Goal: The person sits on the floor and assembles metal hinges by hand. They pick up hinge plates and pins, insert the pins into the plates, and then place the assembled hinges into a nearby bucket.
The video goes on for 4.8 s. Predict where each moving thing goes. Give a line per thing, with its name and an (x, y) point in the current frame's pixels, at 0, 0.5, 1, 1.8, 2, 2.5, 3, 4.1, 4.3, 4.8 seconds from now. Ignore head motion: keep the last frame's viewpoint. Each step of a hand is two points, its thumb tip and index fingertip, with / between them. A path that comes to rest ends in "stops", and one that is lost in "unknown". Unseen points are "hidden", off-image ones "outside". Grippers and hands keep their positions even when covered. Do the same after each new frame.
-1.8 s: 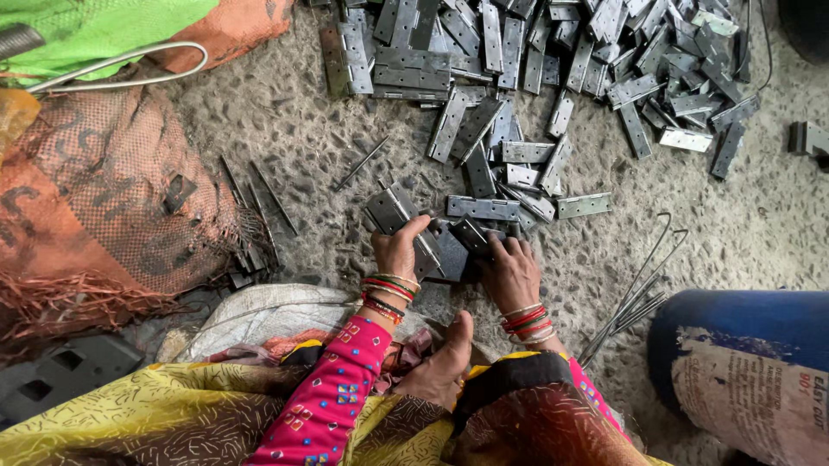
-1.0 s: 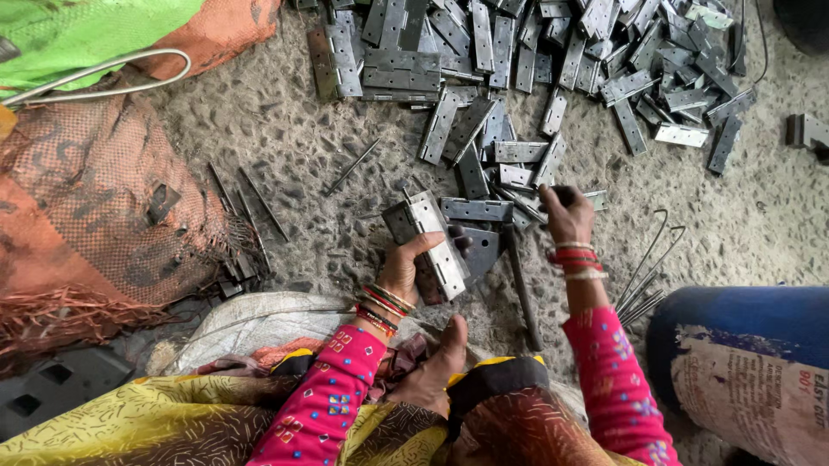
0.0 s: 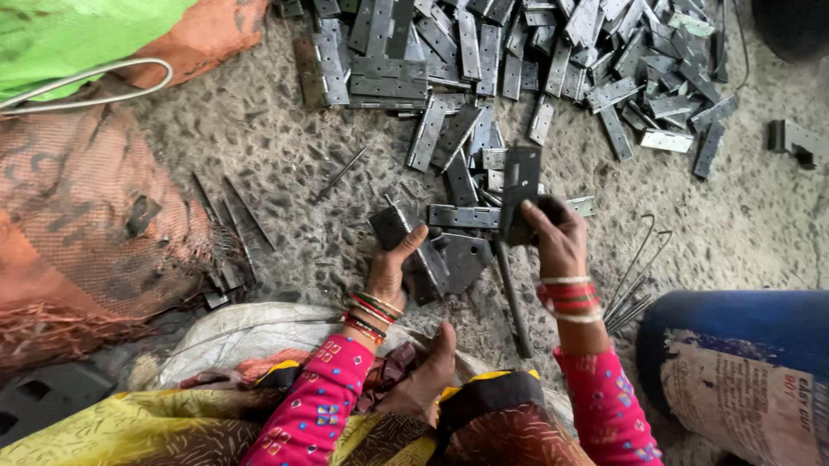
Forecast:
metal striking rod: (513, 298) (504, 276) (500, 266) (746, 393) (484, 275) (470, 269) (465, 271) (520, 259) (700, 268) (605, 256)
stack of metal hinges: (409, 251) (419, 253) (457, 257) (461, 272) (455, 277) (458, 275) (459, 274) (454, 273) stops
left hand: (420, 232)/(420, 227) (436, 248)/(432, 235) (479, 270)/(455, 227) (476, 278)/(462, 240) (479, 278)/(462, 243) (478, 279)/(467, 240) (479, 278)/(467, 241) (475, 272)/(466, 238) stops
right hand: (528, 207)/(525, 207) (449, 256)/(454, 257) (499, 292)/(515, 284) (571, 307)/(566, 309) (511, 318)/(515, 317) (495, 319)/(498, 319) (492, 323)/(500, 319) (533, 321)/(516, 321) (601, 335)/(568, 320) (572, 323)/(551, 327)

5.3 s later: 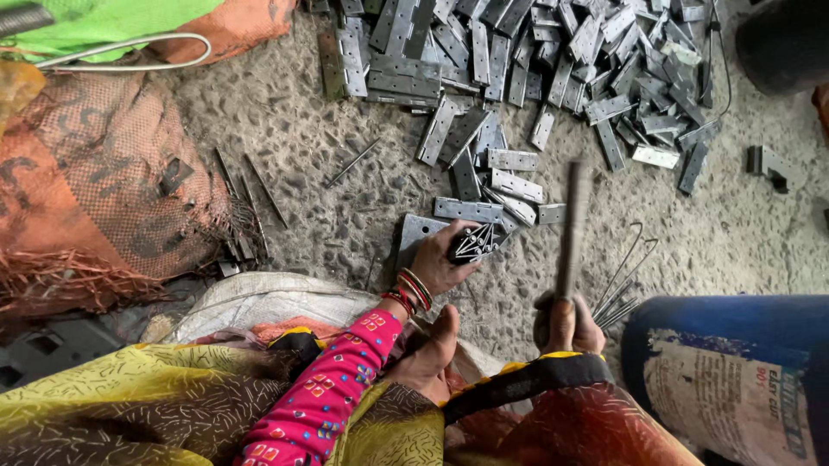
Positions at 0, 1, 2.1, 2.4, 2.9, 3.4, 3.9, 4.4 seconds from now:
metal striking rod: (569, 246) (515, 255) (506, 282) stops
stack of metal hinges: (474, 242) (468, 248) outside outside outside hidden hidden hidden
metal hinge: (553, 214) (553, 214) (553, 214) (553, 214) (553, 214) (553, 214) (538, 198) (533, 207)
left hand: (480, 260)/(475, 229) (461, 227)/(465, 223) (471, 244)/(470, 231) (452, 257)/(456, 247) (444, 242)/(453, 232) (423, 191)/(432, 194) (410, 190)/(421, 191) (414, 190)/(420, 190)
right hand: (556, 302)/(536, 306) (515, 270)/(506, 262) outside outside outside (559, 175)/(570, 162) (530, 210)/(538, 195) (534, 214)/(542, 200)

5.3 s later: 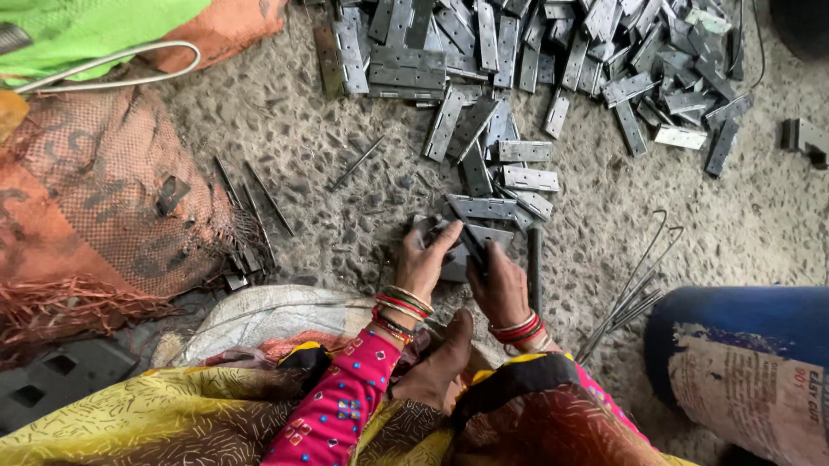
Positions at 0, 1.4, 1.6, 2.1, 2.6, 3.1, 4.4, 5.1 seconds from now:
metal hinge: (484, 207) (467, 208) (516, 170) (468, 238) (476, 250) hidden hidden hidden
metal hinge: (530, 202) (530, 202) (530, 202) (530, 202) (530, 202) (530, 202) (512, 185) (518, 211)
left hand: (452, 224)/(436, 226) (439, 224)/(432, 238) (434, 223)/(428, 227) (449, 224)/(437, 234) (449, 235)/(438, 254) (448, 236)/(447, 235) stops
right hand: (470, 263)/(483, 252) (463, 202)/(471, 192) (519, 174)/(528, 168) (475, 268)/(492, 262) (496, 255)/(490, 255) (526, 199)/(540, 183) (521, 199)/(534, 176) (520, 208)/(533, 196)

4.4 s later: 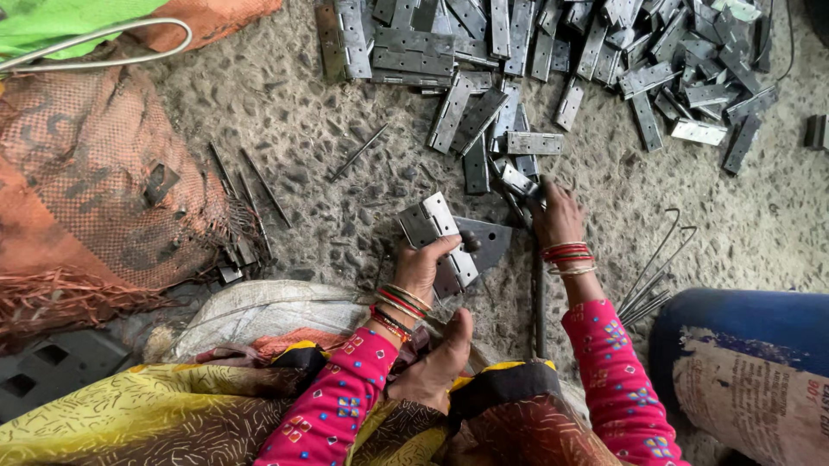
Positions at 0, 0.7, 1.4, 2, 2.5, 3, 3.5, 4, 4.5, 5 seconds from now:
stack of metal hinges: (438, 243) (433, 245) (417, 245) (441, 244) (430, 242) (428, 242) (428, 244) (450, 248) (441, 244) (430, 240)
metal hinge: (521, 183) (524, 211) (479, 250) hidden hidden hidden hidden hidden hidden hidden
metal hinge: (525, 202) (525, 202) (525, 202) (525, 202) (511, 179) (585, 236) (511, 243) hidden hidden hidden
metal hinge: (535, 144) (535, 144) (535, 144) (535, 144) (535, 144) (535, 144) (535, 144) (535, 144) (524, 140) (591, 186)
left hand: (455, 241)/(451, 232) (450, 240)/(447, 234) (432, 230)/(424, 223) (455, 238)/(457, 232) (451, 238)/(445, 230) (446, 230)/(439, 222) (446, 228)/(442, 222) (468, 240)/(464, 229) (455, 231)/(449, 220) (444, 230)/(442, 221)
right hand: (530, 198)/(545, 175) (528, 207)/(542, 196) (491, 270)/(500, 251) (522, 211)/(522, 199) (510, 204)/(531, 189) (552, 242)/(560, 237) (515, 253)/(525, 246) (508, 238)/(519, 237) (525, 161)/(542, 136) (587, 199)/(607, 178)

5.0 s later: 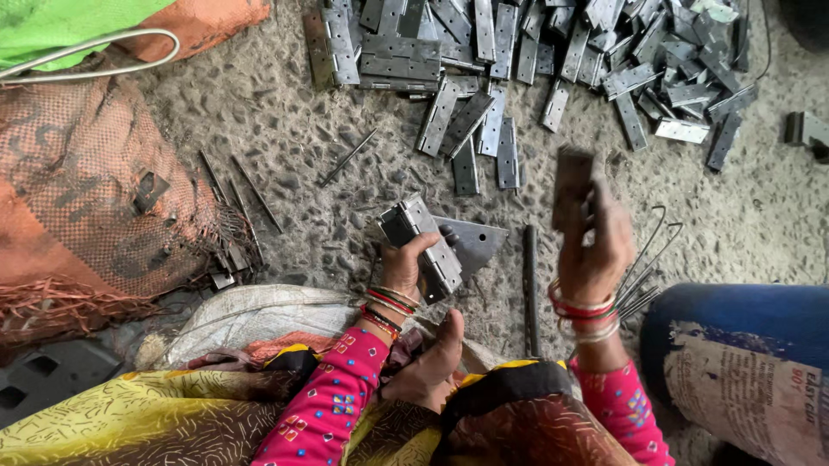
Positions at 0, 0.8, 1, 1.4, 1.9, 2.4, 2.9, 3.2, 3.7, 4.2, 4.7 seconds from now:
metal striking rod: (531, 291) (531, 291) (531, 291) (538, 285) outside (652, 288) (567, 259) (509, 258) (522, 266) (527, 258) (523, 267)
stack of metal hinges: (421, 247) (444, 251) (437, 254) (493, 249) (491, 250) (486, 250) (491, 252) (487, 253) (489, 254) (490, 250) (484, 245)
metal hinge: (573, 190) (466, 244) hidden hidden hidden hidden hidden hidden hidden hidden hidden
left hand: (434, 238)/(432, 228) (448, 237)/(448, 230) (461, 241)/(454, 231) (502, 257)/(490, 221) (498, 258)/(490, 225) (494, 257)/(487, 227) (497, 257)/(490, 228) (497, 257)/(489, 229) (497, 260)/(490, 230) (497, 260)/(491, 231) (493, 254)/(481, 228)
right hand: (571, 204)/(589, 183) (506, 238)/(501, 224) (520, 259)/(528, 246) (526, 306)/(543, 310) (631, 303)/(618, 296) (607, 309)/(584, 297) (572, 312)/(568, 296) (549, 305)/(540, 296) (557, 295)/(549, 284) (560, 298)/(553, 289) (530, 298)/(542, 289)

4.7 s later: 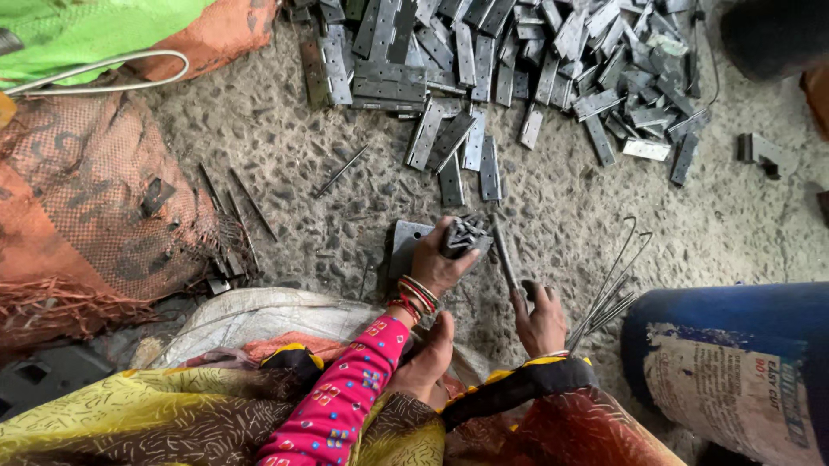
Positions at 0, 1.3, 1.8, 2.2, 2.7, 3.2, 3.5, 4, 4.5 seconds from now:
metal striking rod: (505, 261) (502, 279) stops
stack of metal hinges: (465, 238) (802, 445) outside outside hidden hidden hidden hidden hidden
metal hinge: (490, 168) (490, 168) (490, 168) (490, 168) (490, 168) (490, 168) (496, 160) (502, 162) (471, 248)
left hand: (476, 249)/(463, 226) (402, 244)/(403, 224) unknown
right hand: (515, 293)/(526, 284) (756, 444)/(725, 419) outside outside (678, 271)/(695, 235) (513, 173)/(530, 164) (490, 185)/(508, 179) (502, 178)/(514, 181) (466, 279)/(482, 272)

